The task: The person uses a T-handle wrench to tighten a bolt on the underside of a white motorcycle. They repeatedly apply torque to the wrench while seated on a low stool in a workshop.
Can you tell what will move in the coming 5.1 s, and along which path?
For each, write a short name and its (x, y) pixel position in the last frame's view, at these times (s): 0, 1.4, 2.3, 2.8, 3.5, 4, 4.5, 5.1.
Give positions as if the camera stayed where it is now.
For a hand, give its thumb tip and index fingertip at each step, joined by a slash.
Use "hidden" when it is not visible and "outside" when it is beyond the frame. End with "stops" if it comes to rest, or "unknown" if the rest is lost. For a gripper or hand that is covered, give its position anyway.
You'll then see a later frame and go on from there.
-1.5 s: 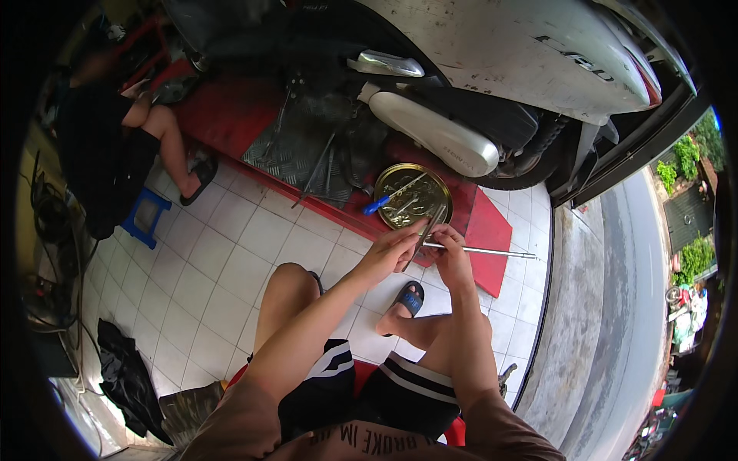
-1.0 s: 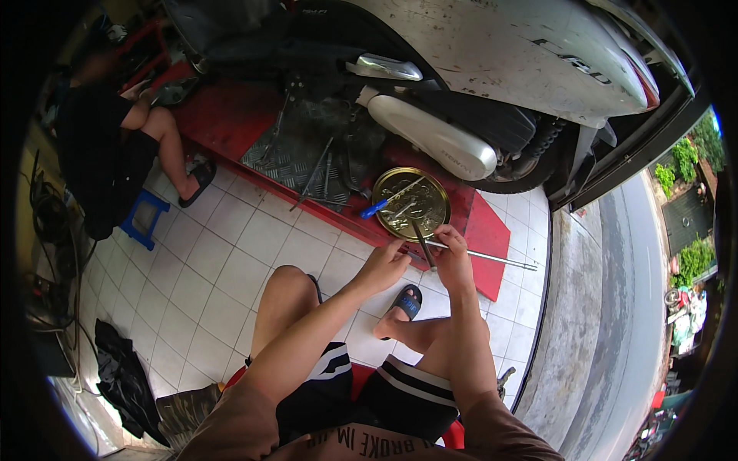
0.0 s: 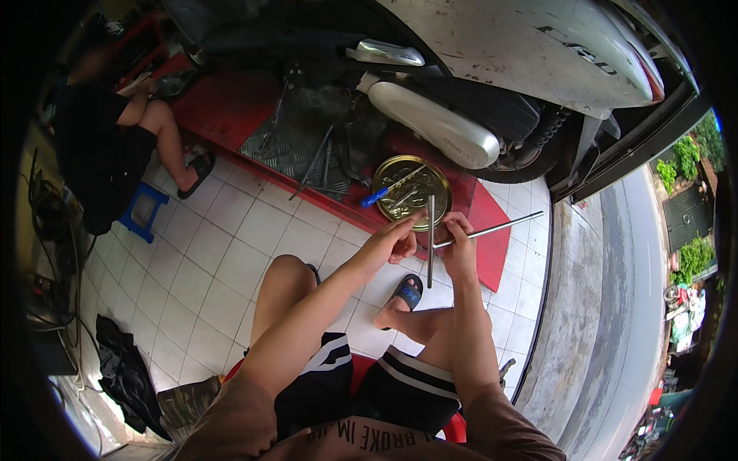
steel T-handle socket wrench: (476, 234) (479, 235) (440, 230) (426, 226) (430, 210) (432, 223) (445, 215) (462, 223)
left hand: (411, 219)/(429, 218) (429, 267)/(430, 270) (423, 252)/(419, 262) (429, 257)/(424, 273) (402, 250)/(403, 245) (410, 245)/(407, 231) (410, 222)/(420, 230) (407, 219)/(431, 238)
right hand: (449, 220)/(444, 219) (449, 223)/(445, 214) (425, 226)/(423, 216) (415, 226)/(412, 226) (415, 221)/(411, 223) (424, 215)/(422, 222) (428, 216)/(424, 218) (437, 215)/(435, 224)

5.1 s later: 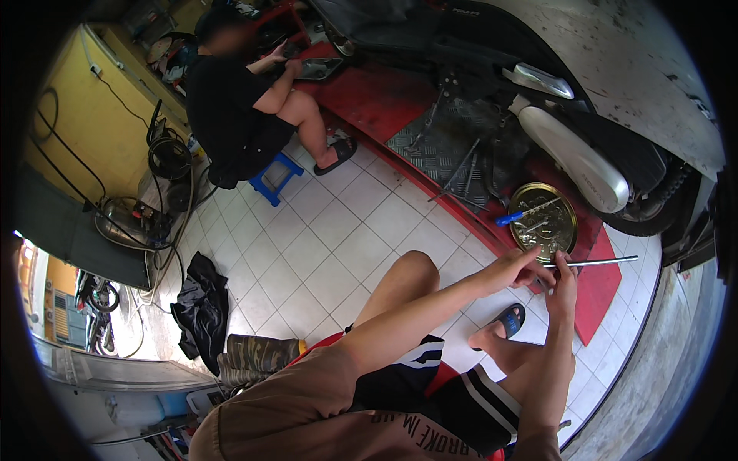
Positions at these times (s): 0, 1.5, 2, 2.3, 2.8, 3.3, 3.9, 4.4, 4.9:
steel T-handle socket wrench: (582, 264) (596, 277) (584, 279) (578, 273) (543, 247) (515, 211) (502, 191) (504, 176) (477, 159)
left hand: (538, 247)/(553, 271) (543, 305)/(568, 275) (541, 264)/(559, 259) (530, 314)/(525, 313) (539, 283)/(540, 290) (510, 251)/(494, 264) (498, 248)/(491, 242) (497, 223)/(492, 212) (459, 173)/(463, 178)
right hand: (562, 251)/(559, 258) (616, 264)/(601, 276) (606, 260)/(591, 271) (593, 252)/(583, 258) (546, 236)/(543, 240) (522, 200)/(507, 203) (509, 181)/(495, 177) (514, 155)/(498, 152) (492, 138)/(483, 139)

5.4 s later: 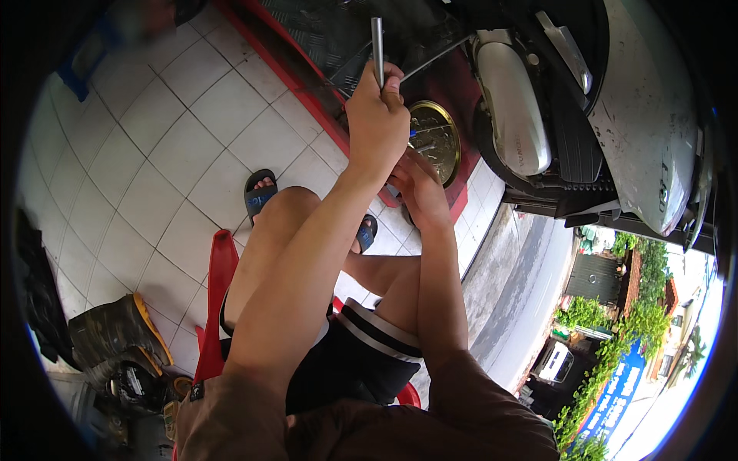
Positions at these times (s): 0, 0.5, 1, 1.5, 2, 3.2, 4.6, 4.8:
steel T-handle socket wrench: (419, 68) (420, 60) (430, 61) (437, 76) (418, 92) (462, 114) (422, 57) (433, 61)
left hand: (394, 77)/(399, 78) (370, 73)/(374, 74) (384, 67)/(390, 77) (417, 79)/(395, 113) (404, 85)/(382, 113) (475, 183)/(462, 177) (415, 72)/(405, 70) (429, 74)/(418, 73)
right hand: (405, 150)/(388, 145) (418, 152)/(403, 148) (425, 153)/(410, 150) (372, 170)/(366, 164) (362, 192)/(356, 186) (464, 109)/(455, 120) (430, 46)/(412, 48) (413, 49)/(390, 55)

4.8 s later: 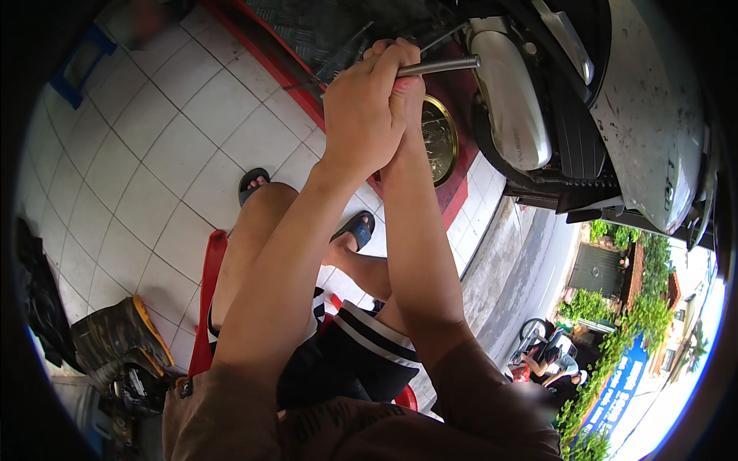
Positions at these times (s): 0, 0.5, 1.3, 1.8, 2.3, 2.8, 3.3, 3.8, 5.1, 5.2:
steel T-handle socket wrench: (419, 53) (393, 44) (403, 47) (398, 48) (403, 45) (402, 48) (412, 42) (396, 42) (405, 52) (409, 49)
left hand: (412, 68)/(401, 67) (339, 42)/(369, 49) (348, 108)/(356, 70) (356, 76)/(362, 61) (363, 72)/(370, 92) (348, 50)/(371, 82) (342, 44)/(380, 65) (335, 73)/(331, 80) (362, 139)/(381, 111) (374, 135)/(397, 88)
right hand: (399, 42)/(375, 49) (385, 38)/(365, 49) (410, 35)/(395, 43) (418, 34)/(403, 39) (416, 32)/(401, 39) (407, 35)/(393, 46) (422, 29)/(408, 37) (394, 32)/(379, 41) (420, 38)/(406, 43) (423, 36)/(410, 41)

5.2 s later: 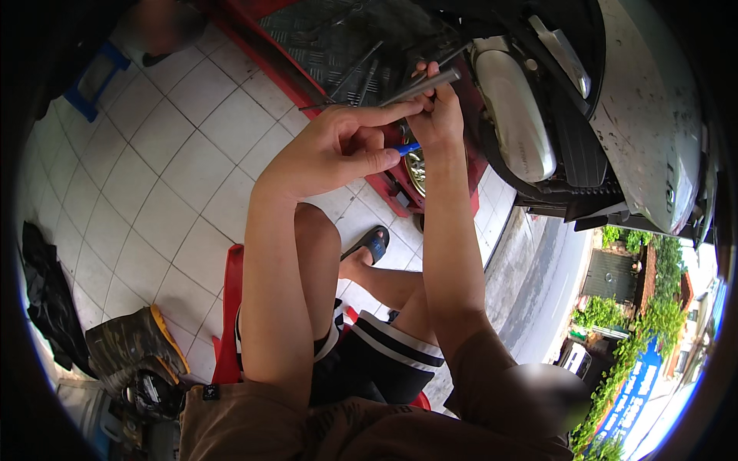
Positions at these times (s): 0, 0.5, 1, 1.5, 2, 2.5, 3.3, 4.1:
steel T-handle socket wrench: (422, 77) (426, 84) (428, 85) (422, 100) (406, 144) (440, 227) (445, 232) (448, 142)
left hand: (392, 160)/(412, 116) (405, 155)/(412, 103) (400, 128)/(385, 143) (392, 140)/(380, 157) (388, 232)/(369, 236) (435, 280)/(431, 275) (444, 288)/(445, 294) (442, 190)/(438, 187)
right hand: (434, 62)/(422, 67) (446, 63)/(434, 68) (450, 58)/(442, 58) (466, 48)/(467, 48) (430, 78)/(435, 68) (447, 187)/(445, 183) (446, 180)/(440, 184) (457, 124)/(448, 121)

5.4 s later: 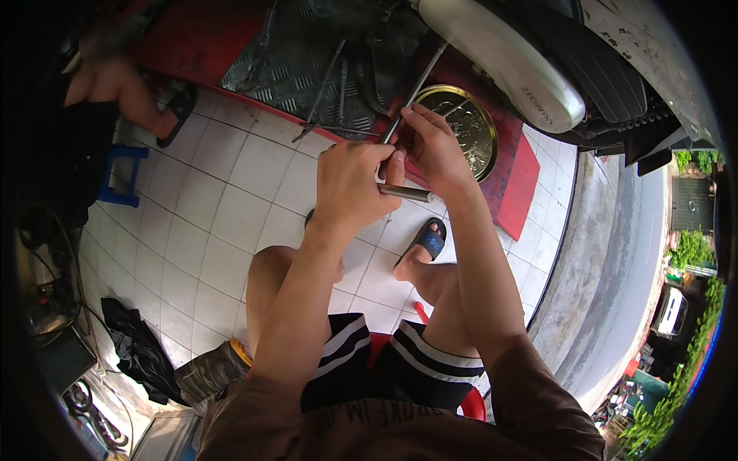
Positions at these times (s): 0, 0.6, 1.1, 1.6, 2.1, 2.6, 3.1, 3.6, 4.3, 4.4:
steel T-handle socket wrench: (400, 115) (386, 114) (384, 111) (404, 110) (404, 118) (387, 113) stops
left hand: (402, 157)/(385, 173) (336, 118)/(374, 127) (318, 170)/(306, 154) (342, 181)/(329, 149) (400, 218)/(395, 214) (365, 194)/(351, 138) (356, 211)/(329, 152) (359, 219)/(333, 167) (370, 229)/(336, 168) (368, 234)/(337, 178)
right hand: (408, 105)/(393, 114) (371, 123)/(363, 128) (360, 123)/(360, 137) (388, 107)/(383, 125) (374, 150)/(373, 155) (353, 142)/(350, 147) (364, 131)/(359, 142) (376, 121)/(369, 133) (383, 114)/(373, 124) (383, 113)/(373, 122)

